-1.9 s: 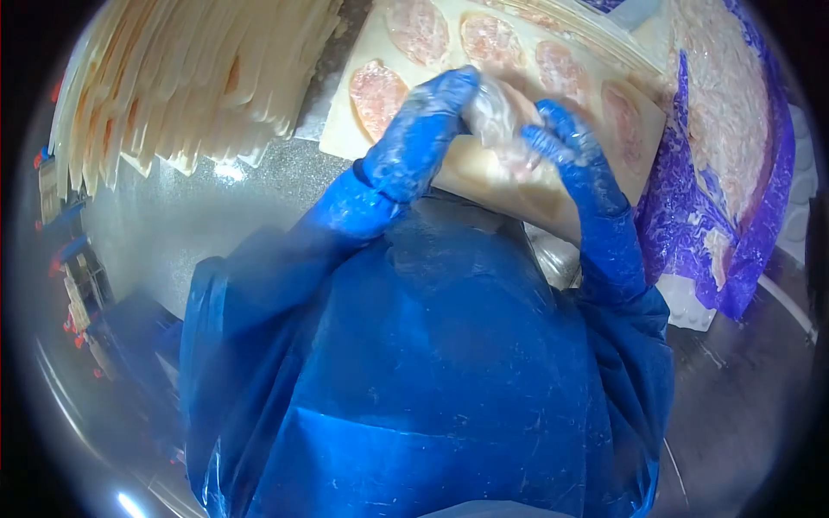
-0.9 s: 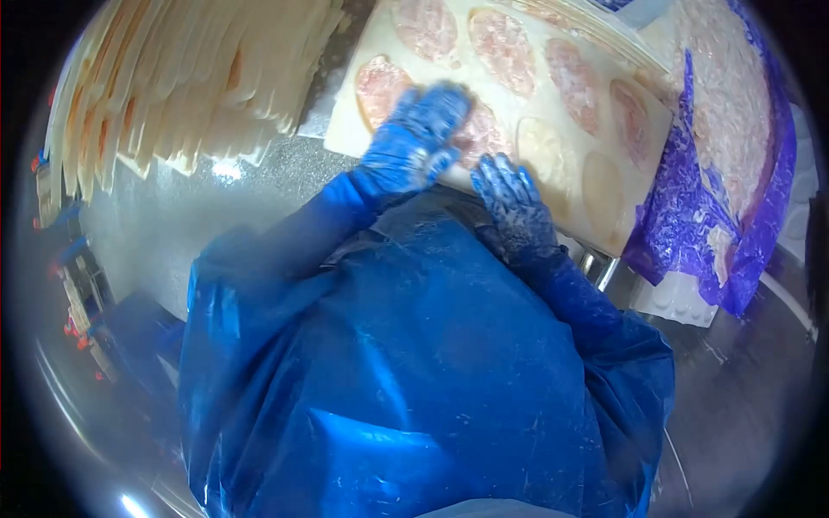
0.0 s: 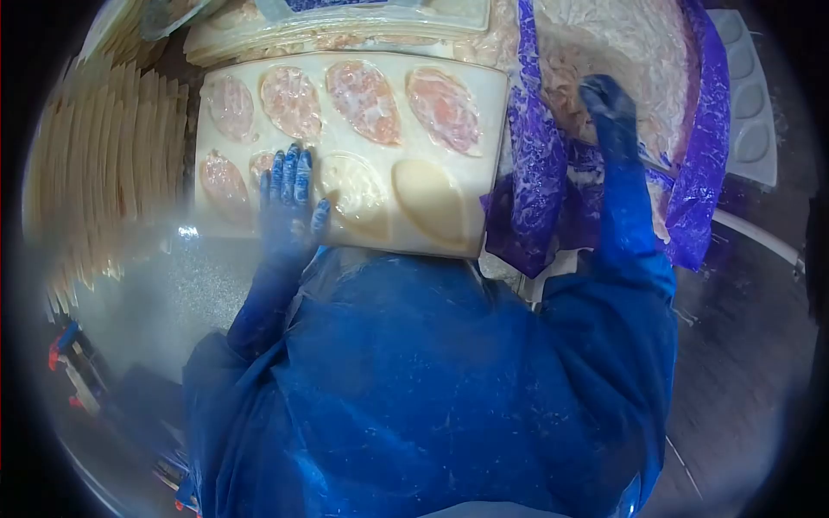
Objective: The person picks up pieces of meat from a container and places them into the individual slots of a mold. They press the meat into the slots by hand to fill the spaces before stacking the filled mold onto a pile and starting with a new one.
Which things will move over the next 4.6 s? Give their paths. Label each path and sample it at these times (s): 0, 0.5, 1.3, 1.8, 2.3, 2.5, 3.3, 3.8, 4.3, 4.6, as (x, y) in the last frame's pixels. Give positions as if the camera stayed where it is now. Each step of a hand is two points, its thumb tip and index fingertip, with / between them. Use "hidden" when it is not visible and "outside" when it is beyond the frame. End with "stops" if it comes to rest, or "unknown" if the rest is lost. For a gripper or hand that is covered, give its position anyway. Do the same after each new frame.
piece of pale pink meat: hidden hidden (531, 106) (438, 194) (436, 198) (439, 193) (457, 211) (437, 206) stops
left hand: (324, 197)/(303, 152) (323, 201)/(305, 153) (319, 200)/(304, 159) (406, 214)/(420, 192) (404, 198)/(425, 171) (396, 220)/(411, 191) (420, 208)/(444, 174) (422, 226)/(425, 172) (421, 225)/(426, 171) (415, 219)/(419, 169)
right hand: (582, 89)/(583, 80) (577, 76)/(584, 65) (544, 128)/(519, 95) (458, 198)/(449, 182) (455, 231)/(445, 212) (474, 211)/(465, 190) (436, 258)/(427, 225) (434, 263)/(443, 222) (580, 100)/(583, 86) (604, 96)/(609, 87)

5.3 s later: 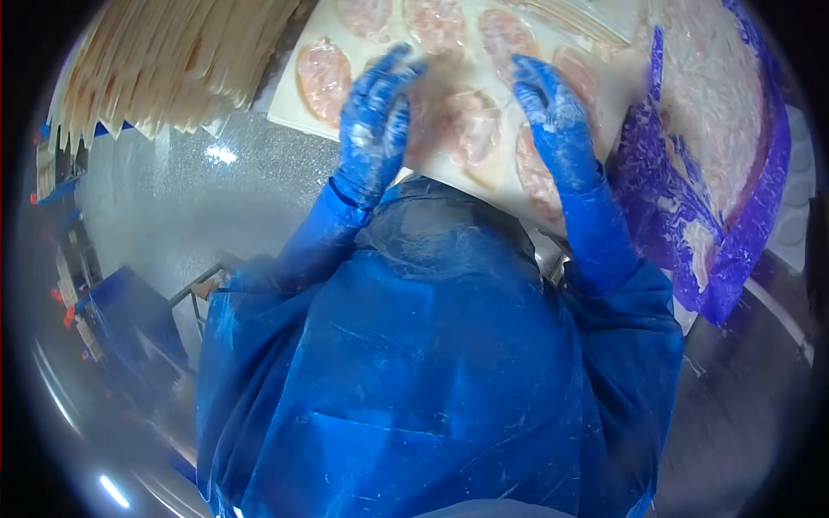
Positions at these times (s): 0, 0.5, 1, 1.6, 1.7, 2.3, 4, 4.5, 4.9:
white plastic mold with oval slots: (460, 75) (460, 75) (460, 75) (460, 75) (460, 75) (460, 75) (462, 59) outside hidden
piece of pale pink meat: (408, 110) (408, 110) (408, 110) (408, 110) (408, 110) (408, 110) (380, 96) hidden hidden
piece of pale pink meat: (538, 175) (538, 175) (538, 175) (538, 175) (538, 175) (538, 175) (589, 194) hidden hidden
piece of pale pink meat: (470, 127) (472, 134) (465, 117) (474, 131) (482, 139) (482, 147) (493, 137) hidden hidden
left hand: (411, 100)/(418, 61) (437, 125)/(465, 105) (443, 178)/(455, 153) (483, 131)/(502, 82) (489, 146)/(501, 90) (495, 154)/(493, 88) (240, 75)/(244, 62) outside unknown
right hand: (528, 87)/(520, 68) (485, 186)/(474, 160) (474, 156)/(464, 126) (468, 211)/(462, 166) (480, 221)/(476, 174) (552, 150)/(567, 105) (618, 178)/(604, 165) (728, 63)/(701, 47) unknown

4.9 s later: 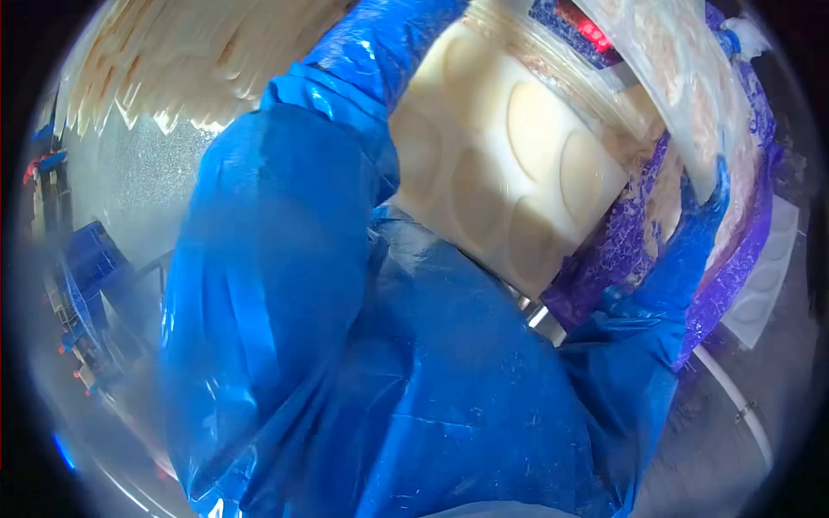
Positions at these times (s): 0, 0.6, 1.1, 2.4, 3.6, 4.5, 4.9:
piece of pale pink meat: hidden hidden hidden (671, 212) (554, 201) (589, 175) (585, 176)
piece of pale pink meat: hidden hidden hidden hidden hidden (489, 166) (470, 169)

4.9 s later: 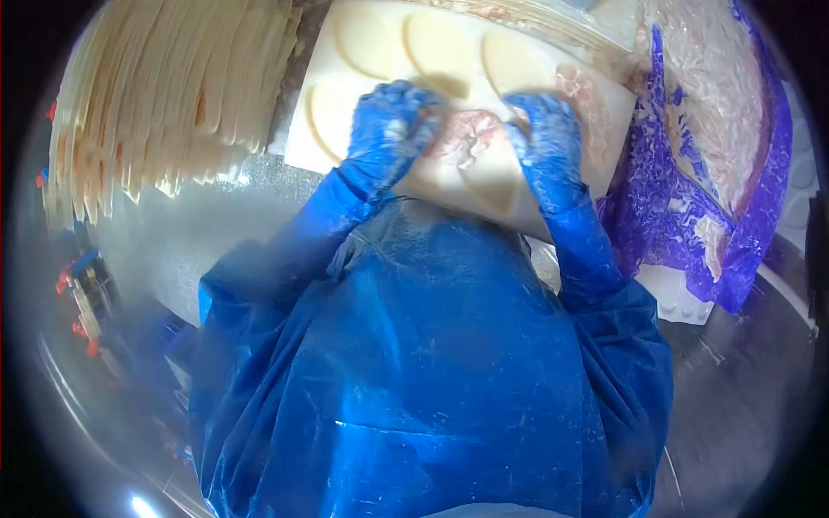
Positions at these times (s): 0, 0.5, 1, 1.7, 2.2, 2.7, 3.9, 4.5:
piece of pale pink meat: (464, 136) (508, 139) (497, 141) (519, 74) (513, 73) (534, 79) (512, 68) (512, 68)
left hand: (432, 125)/(436, 106) (468, 142)/(476, 124) (462, 145)/(490, 122) (493, 56)/(508, 40) (484, 83)/(503, 74) (493, 90)/(513, 70) (318, 73)/(331, 55) (375, 116)/(380, 93)
right hand: (497, 130)/(494, 107) (537, 136)/(546, 130) (568, 197)/(564, 194) (579, 95)/(579, 82) (523, 81)/(527, 64) (575, 58)/(579, 49) (521, 137)/(521, 95) (441, 91)/(450, 52)

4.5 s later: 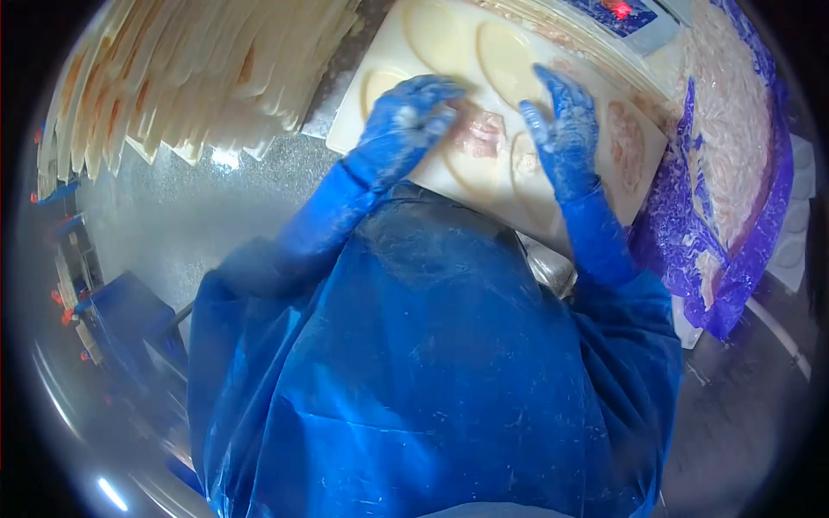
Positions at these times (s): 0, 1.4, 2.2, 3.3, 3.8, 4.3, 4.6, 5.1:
piece of pale pink meat: (477, 132) (510, 68) (505, 58) (522, 74) (503, 68) stops
piece of pale pink meat: hidden hidden hidden hidden hidden (699, 178) (700, 180) (538, 168)
left hand: (455, 116)/(459, 93) (481, 78)/(506, 73) (474, 112)/(498, 92) (545, 80)/(550, 31) (546, 71)/(554, 29) (542, 68)/(550, 30) (522, 53)/(525, 17) (485, 132)/(485, 95)
right hand: (515, 105)/(529, 70) (531, 102)/(535, 80) (522, 112)/(519, 100) (522, 162)/(544, 121) (698, 167)/(704, 161) (709, 168)/(709, 164) (710, 164)/(705, 158) (584, 210)/(585, 187)

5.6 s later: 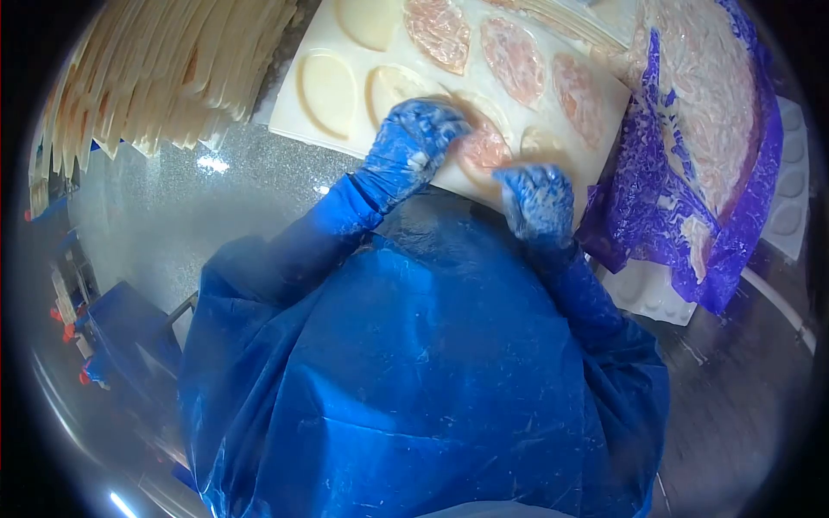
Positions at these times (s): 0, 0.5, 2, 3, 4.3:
piece of pale pink meat: (481, 146) (477, 149) (477, 131) (488, 151) (478, 121)
left hand: (444, 133)/(464, 124) (468, 169)/(480, 132) (453, 130)/(474, 118) (474, 163)/(484, 104) (492, 191)/(519, 144)
right hand: (503, 190)/(494, 173) (496, 178)/(495, 166) (496, 180)/(487, 163) (491, 191)/(508, 146) (671, 117)/(681, 109)

